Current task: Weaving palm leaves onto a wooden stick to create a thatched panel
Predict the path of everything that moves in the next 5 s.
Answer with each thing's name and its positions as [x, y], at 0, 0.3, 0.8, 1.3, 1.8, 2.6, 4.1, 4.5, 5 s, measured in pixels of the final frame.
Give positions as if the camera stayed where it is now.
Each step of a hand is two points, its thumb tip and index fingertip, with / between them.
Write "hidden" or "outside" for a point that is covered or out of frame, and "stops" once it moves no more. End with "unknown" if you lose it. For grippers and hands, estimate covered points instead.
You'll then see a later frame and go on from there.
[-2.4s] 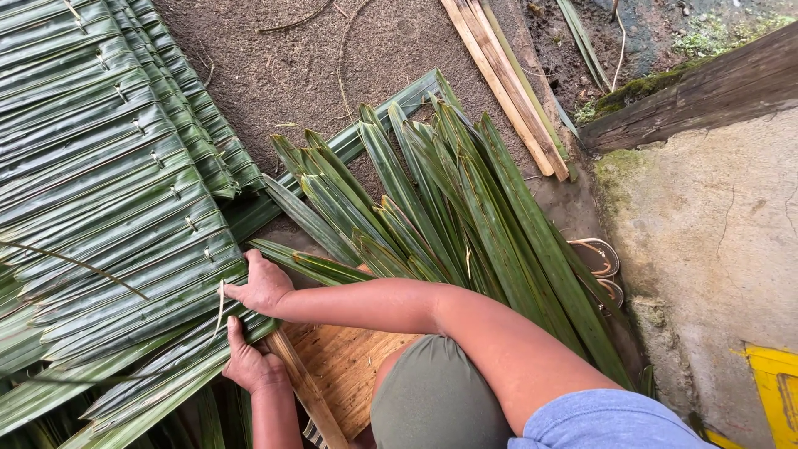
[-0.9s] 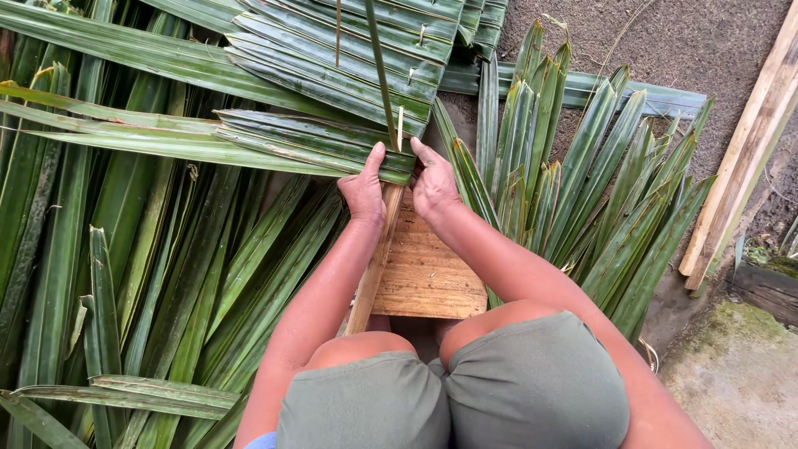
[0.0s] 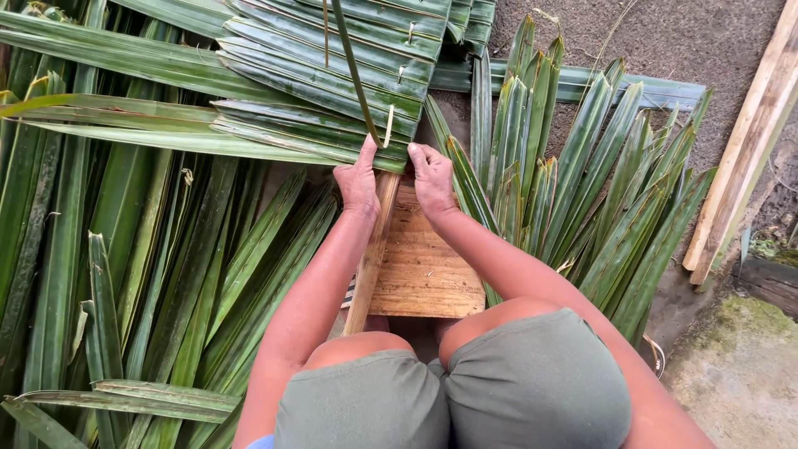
folded palm leaf: [218, 143] [216, 135] [211, 136] [215, 131] [214, 136] [219, 130] [215, 127] [218, 132] [226, 127]
left hand: [379, 129]/[372, 141] [379, 127]/[372, 138] [386, 122]/[388, 156] [385, 125]/[381, 141] [384, 114]/[383, 155] [377, 128]/[367, 129] [381, 123]/[372, 135] [380, 125]/[368, 131] [379, 133]/[368, 128]
right hand: [411, 145]/[401, 149] [411, 143]/[401, 150] [411, 143]/[405, 153] [411, 135]/[406, 148] [412, 136]/[408, 139] [414, 142]/[417, 136] [395, 160]/[400, 149] [399, 114]/[400, 115] [384, 120]/[389, 115]

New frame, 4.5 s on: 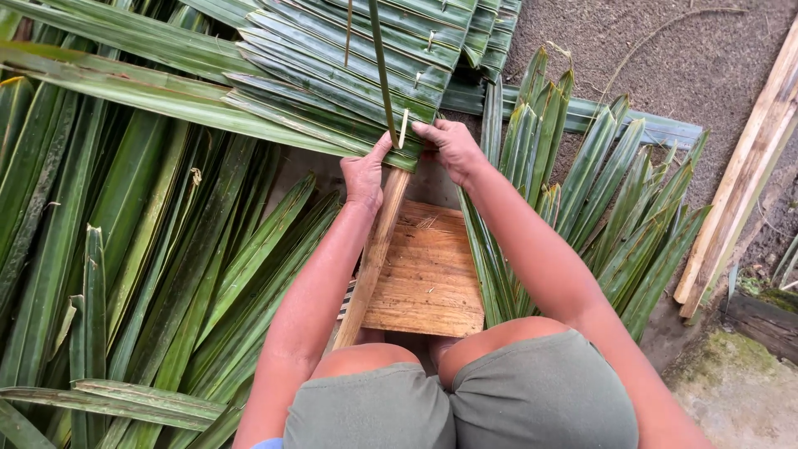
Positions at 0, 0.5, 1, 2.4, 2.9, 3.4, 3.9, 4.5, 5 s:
folded palm leaf: [237, 120] [244, 117] [242, 119] [254, 116] [254, 114] [252, 119] [244, 119] [249, 121] [254, 119]
left hand: [396, 131]/[383, 135] [393, 139]/[383, 133] [318, 142]/[328, 154] [339, 137]/[332, 151] [341, 134]/[318, 143] [386, 122]/[374, 130] [385, 124]/[373, 132] [388, 129]/[373, 136] [388, 132]/[383, 132]
right hand: [415, 123]/[415, 124] [400, 127]/[404, 124] [399, 133]/[406, 125] [400, 131]/[407, 126] [401, 133]/[407, 127] [398, 132]/[402, 128] [397, 131]/[401, 122] [393, 133]/[399, 126] [394, 72]/[392, 48]

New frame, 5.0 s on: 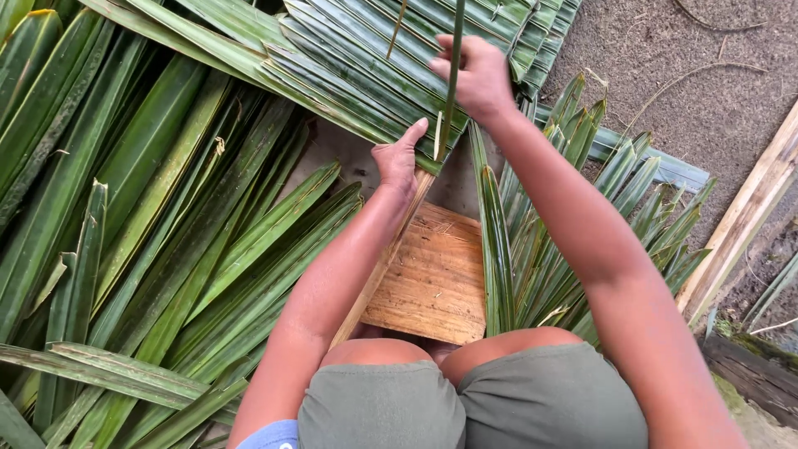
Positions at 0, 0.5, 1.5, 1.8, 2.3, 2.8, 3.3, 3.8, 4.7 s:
thatched palm panel on a wooden stick: [393, 65] [381, 74] [379, 75] [377, 74] [378, 75] [391, 58] [403, 57] [396, 57] [401, 62]
thin stitching strip: [455, 56] [506, 160] [414, 334] [401, 337] [426, 302] [367, 236] [354, 243] [365, 209] [369, 210]
folded palm leaf: [287, 90] [285, 88] [284, 102] [281, 103] [280, 98] [290, 70] [304, 67] [297, 70] [305, 70]
left hand: [419, 124]/[413, 124] [416, 125]/[409, 131] [413, 126]/[400, 133] [413, 125]/[401, 133] [413, 128]/[402, 134] [437, 103]/[409, 119] [448, 95]/[415, 122] [437, 100]/[415, 119] [438, 100]/[416, 129]
right hand: [438, 65]/[440, 41] [406, 24]/[406, 24] [426, 127]/[431, 128] [422, 128]/[429, 133] [419, 127]/[426, 131] [430, 136]/[439, 128] [437, 137]/[439, 140] stops

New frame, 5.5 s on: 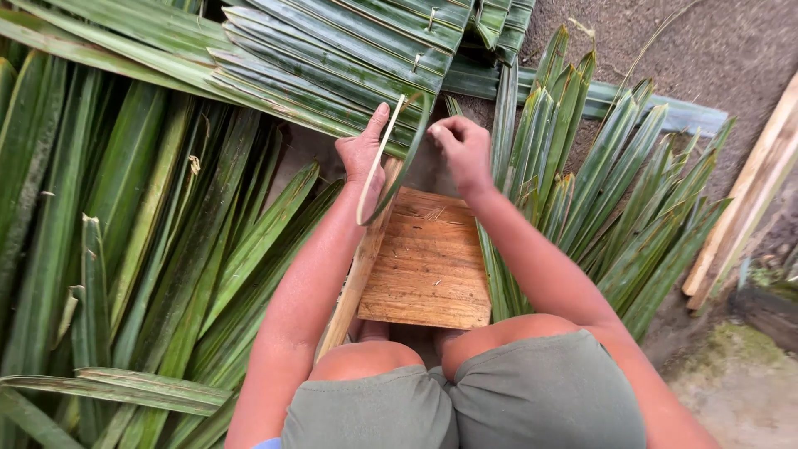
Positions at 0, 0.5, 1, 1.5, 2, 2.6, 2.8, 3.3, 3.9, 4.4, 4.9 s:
thatched palm panel on a wooden stick: [343, 62] [324, 79] [303, 85] [301, 82] [297, 77] [313, 78] [319, 77] [328, 82] [338, 97] [756, 145] [756, 145]
thin stitching strip: [367, 222] [370, 126] [394, 104] [413, 86] [396, 123] [403, 71] [380, 77] [391, 148] [398, 109] [507, 8] [507, 8]
folded palm leaf: [243, 94] [252, 117] [257, 126] [257, 121] [251, 120] [248, 116] [245, 119] [245, 118] [252, 117] [301, 63] hidden
left hand: [390, 104]/[375, 134] [389, 127]/[376, 147] [359, 121]/[354, 157] [359, 120]/[359, 136] [355, 121]/[353, 133] [389, 126]/[379, 137] [387, 126]/[375, 136] [385, 128]/[374, 147] [398, 123]/[385, 145] [344, 190]/[348, 174] [536, 177]/[590, 140]
right hand: [425, 132]/[425, 135] [386, 210]/[370, 209] unknown

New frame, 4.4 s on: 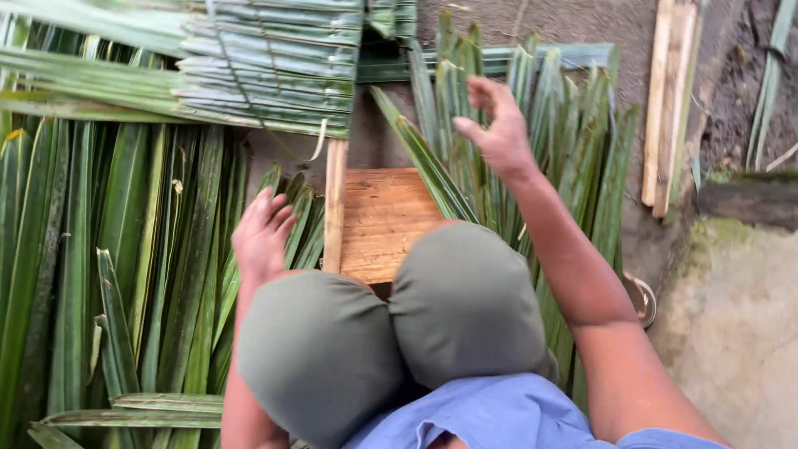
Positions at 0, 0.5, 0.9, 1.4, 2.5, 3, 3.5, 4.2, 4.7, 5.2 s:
long green palm leaf: hidden hidden [515, 174] [499, 178] [547, 129] [539, 178] [553, 161] hidden hidden hidden
broad dark green palm leaf: hidden hidden hidden hidden hidden hidden hidden [576, 191] [639, 241] [635, 237]
left hand: [263, 201]/[266, 189] [295, 107]/[316, 62] [420, 86]/[434, 71] [429, 105]/[440, 94] [430, 121]/[437, 110] [424, 125]/[431, 111] stops
right hand: [457, 131]/[463, 90] [519, 224]/[518, 213] [499, 224]/[504, 215] [494, 199]/[496, 197] [539, 101]/[545, 90] [529, 141]/[533, 137] [499, 162]/[518, 143] [576, 168]/[576, 145] [619, 199]/[636, 172] [486, 202]/[513, 189]

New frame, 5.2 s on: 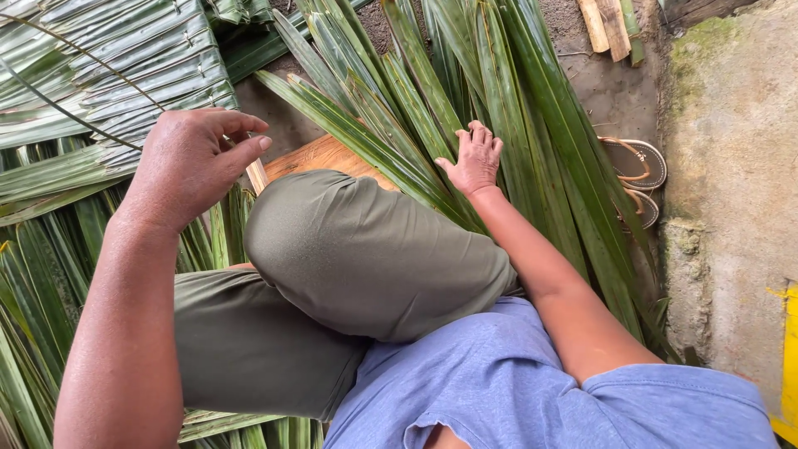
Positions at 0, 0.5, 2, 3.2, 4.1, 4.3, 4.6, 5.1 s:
long green palm leaf: [443, 112] [450, 127] [464, 111] [491, 153] stops
left hand: [256, 147]/[258, 128] [257, 149]/[260, 130] [246, 151]/[245, 134] [260, 156]/[262, 139] [256, 156]/[255, 142] [255, 156]/[252, 142] [252, 156]/[250, 142] [248, 162]/[248, 148]
right hand: [439, 159]/[459, 135] [452, 156]/[455, 145] [449, 120]/[475, 83] [548, 142]/[573, 127] [506, 183]/[504, 167] [519, 173]/[517, 158] [478, 186]/[477, 172] [511, 161]/[516, 158]

